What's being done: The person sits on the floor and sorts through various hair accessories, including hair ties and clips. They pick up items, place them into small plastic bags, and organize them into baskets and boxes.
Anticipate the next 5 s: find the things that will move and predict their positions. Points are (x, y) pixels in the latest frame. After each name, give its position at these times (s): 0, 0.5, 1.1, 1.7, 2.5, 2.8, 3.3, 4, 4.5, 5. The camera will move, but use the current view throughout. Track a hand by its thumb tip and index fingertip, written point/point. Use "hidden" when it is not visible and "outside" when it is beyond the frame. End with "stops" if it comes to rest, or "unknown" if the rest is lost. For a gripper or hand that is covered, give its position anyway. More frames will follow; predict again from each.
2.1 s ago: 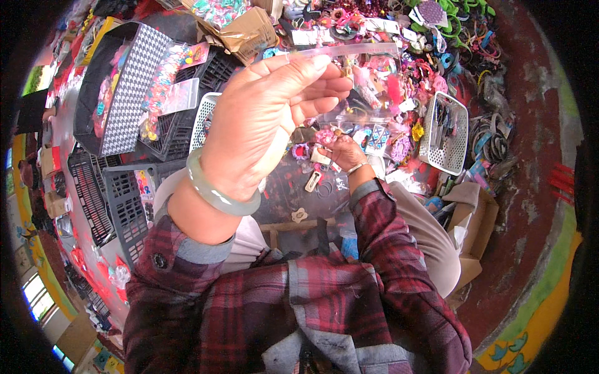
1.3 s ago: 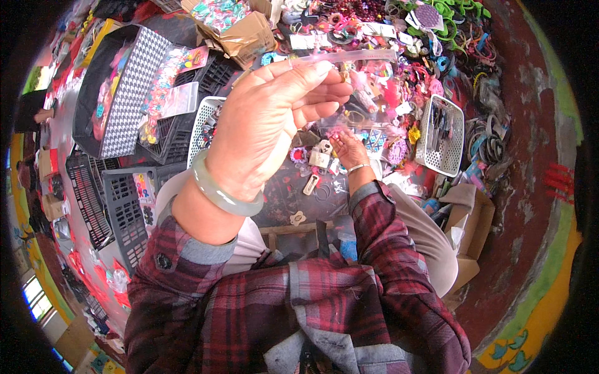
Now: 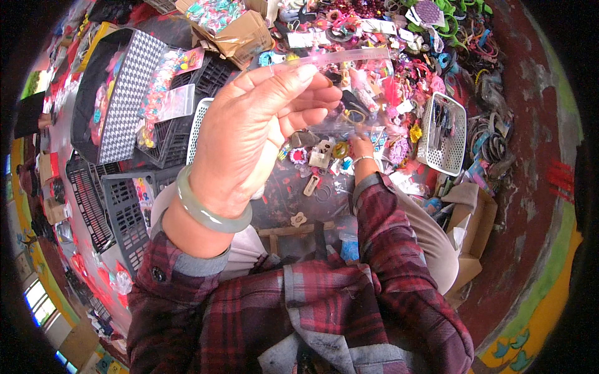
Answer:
clear plastic bag: (343, 91) (303, 69) (256, 46) (210, 45) (286, 97) (298, 141) (326, 134) (285, 137) (298, 143) (312, 130)
pink feathered crown hair clip: hidden (292, 98) (292, 98) (322, 87) (369, 73) (441, 58) (405, 50) (354, 16) (446, 35) (419, 35)
left hand: (296, 68)/(319, 78) (243, 54)/(273, 50) (175, 54)/(205, 38) (148, 66)/(176, 48) (230, 34)/(251, 38) (327, 43)/(344, 82) (353, 47)/(365, 42) (307, 31)/(340, 44) (336, 38)/(356, 48) (357, 47)/(367, 32)
right hand: (347, 133)/(352, 131) (338, 133)/(344, 129) (331, 127)/(331, 122) (307, 115)/(311, 111) (396, 72)/(387, 71) (439, 66)/(424, 58) (432, 62)/(406, 58) (412, 54)/(412, 29) (419, 43)/(407, 30) (403, 44)/(393, 37)

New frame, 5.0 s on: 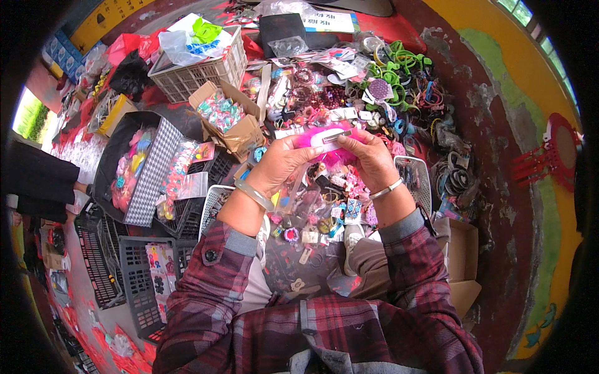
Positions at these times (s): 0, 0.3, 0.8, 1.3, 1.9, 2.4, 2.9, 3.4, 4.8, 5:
clear plastic bag: (299, 194) (299, 181) (311, 191) (316, 205) (318, 202) (316, 207) (340, 224) (355, 239) (337, 244) (334, 238)
pink feathered crown hair clip: (327, 143) (317, 126) (354, 145) (334, 156) (339, 156) (346, 172) (377, 197) (400, 218) (373, 210) (370, 207)
white tissue: (442, 265) (442, 265) (442, 265) (442, 265) (442, 265) (442, 265) (437, 269) (490, 252) (389, 196) (391, 186)
left hand: (318, 146)/(324, 134) (306, 142)/(310, 124) (309, 144)/(307, 119) (321, 149)/(326, 150) (318, 149)/(324, 159) (328, 168)/(328, 170) (355, 192)/(356, 189) (372, 209)/(375, 201) (361, 206)/(365, 195) (358, 202)/(363, 192)
right hand: (343, 137)/(339, 133) (382, 123)/(365, 129) (368, 147)/(366, 132) (348, 155)/(357, 132) (330, 175)/(329, 162) (473, 246)/(474, 240) (439, 280)/(441, 281) (495, 246)/(491, 237) (400, 207)/(391, 205) (406, 195)/(398, 193)

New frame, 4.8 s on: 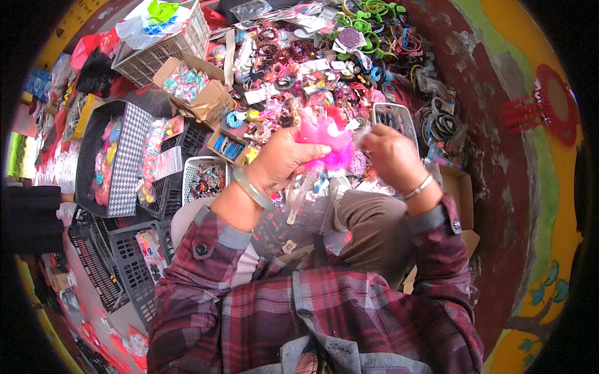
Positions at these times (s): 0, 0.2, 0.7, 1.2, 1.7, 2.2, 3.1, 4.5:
pink feathered crown hair clip: (325, 138) (320, 135) (312, 160) (322, 143) (328, 134) (322, 138) (312, 136) (318, 133)
white tissue: (361, 136) (359, 120) (309, 130) (358, 111) (378, 155) (349, 138) (345, 128) hidden
left hand: (328, 148)/(333, 136) (324, 144)/(330, 133) (326, 147)/(330, 138) (322, 154)/(324, 139) (318, 155)/(322, 127) (323, 153)/(324, 138) (314, 143)/(320, 128) (318, 133)/(322, 126)
right hand: (376, 147)/(366, 146) (379, 130)/(369, 129) (339, 143)/(323, 135) (376, 120)/(365, 111) (391, 146)/(388, 134) (369, 142)/(360, 132) (370, 150)/(353, 142) (349, 126)/(340, 118)

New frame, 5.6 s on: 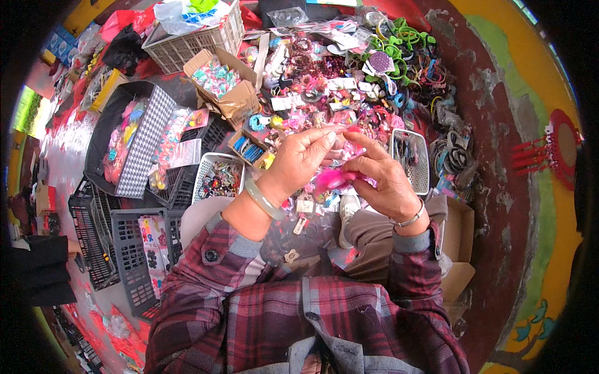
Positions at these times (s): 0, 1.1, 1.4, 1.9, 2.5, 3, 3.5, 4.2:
clear plastic bag: (326, 159) (329, 165) (328, 163) (332, 171) (337, 175) (341, 177) (371, 122) (333, 139)
pink feathered crown hair clip: (334, 178) (326, 175) (331, 175) (344, 157) (341, 164) (345, 176) (370, 129) (329, 141)
left hand: (330, 135)/(342, 130) (329, 149)/(335, 139) (323, 148)/(328, 141) (328, 155)/(329, 150) (330, 159)/(334, 154) (334, 162)/(338, 160) (307, 117)/(290, 102) (301, 114)/(320, 105)
right hand: (357, 181)/(347, 170) (347, 181)/(342, 166) (350, 178)/(346, 163) (362, 164)/(362, 150) (363, 168)/(354, 157) (350, 179)/(349, 158) (388, 138)/(381, 131) (340, 160)/(336, 143)

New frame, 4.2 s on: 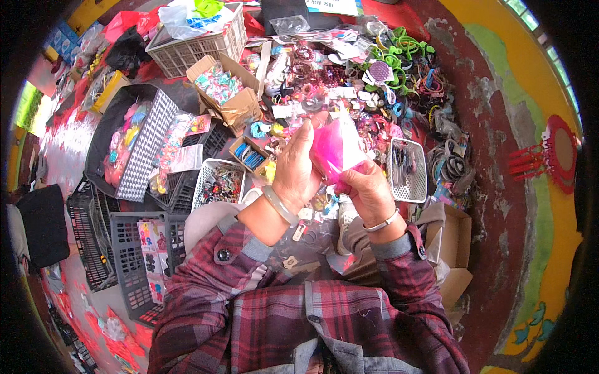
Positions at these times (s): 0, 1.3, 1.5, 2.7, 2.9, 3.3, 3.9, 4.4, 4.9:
clear plastic bag: (337, 148) (340, 141) (349, 144) (347, 148) (345, 146) (345, 153) (342, 160) (346, 163) (339, 162)
pink feathered crown hair clip: (333, 150) (335, 139) (347, 141) (346, 154) (345, 152) (345, 159) (342, 166) (346, 167) (338, 169)
left hand: (307, 123)/(325, 115) (341, 145)/(342, 129) (337, 138)/(335, 121) (336, 142)/(342, 139) (331, 135)/(340, 132) (324, 131)/(338, 132) (337, 152)/(347, 148) (339, 160)/(350, 150) (337, 149)/(351, 148)
right hand: (343, 168)/(340, 152) (355, 154)/(355, 144) (367, 150)/(365, 142) (366, 148)/(361, 140) (364, 146)/(359, 142) (371, 141)/(364, 138) (351, 157)/(350, 146) (357, 152)/(359, 151) (353, 154)/(352, 145)

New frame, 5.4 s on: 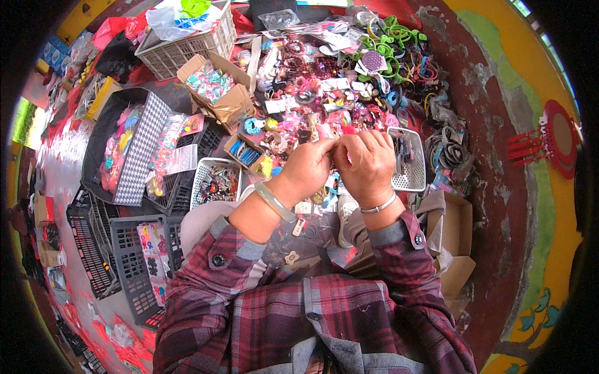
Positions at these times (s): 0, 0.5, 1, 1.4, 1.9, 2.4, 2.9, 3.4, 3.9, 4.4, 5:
clear plastic bag: (335, 157) (318, 143) (318, 142) (318, 141) (319, 143) (326, 144) (333, 153) (333, 158) (335, 161) (333, 154) (333, 156)
pink feathered crown hair clip: (327, 153) (322, 146) (321, 145) (322, 145) (322, 146) (329, 147) (334, 158) (334, 163) (336, 166) (334, 157) (333, 160)
left hand: (332, 151)/(341, 145) (303, 123)/(315, 121) (301, 122)/(314, 121) (298, 122)/(313, 121) (300, 124)/(314, 123) (305, 123)/(318, 121) (315, 131)/(330, 132) (323, 139)/(334, 132) (315, 135)/(328, 131) (326, 138)/(330, 130) (327, 139)/(335, 135)
right hand: (345, 143)/(347, 143) (432, 140)/(429, 139) (399, 149)/(398, 132) (399, 131)/(386, 118) (410, 123)/(381, 121) (382, 125)/(377, 120) (360, 139)/(357, 136) (362, 141)/(357, 134) (368, 141)/(362, 139) (380, 139)/(369, 134) (357, 149)/(356, 149)

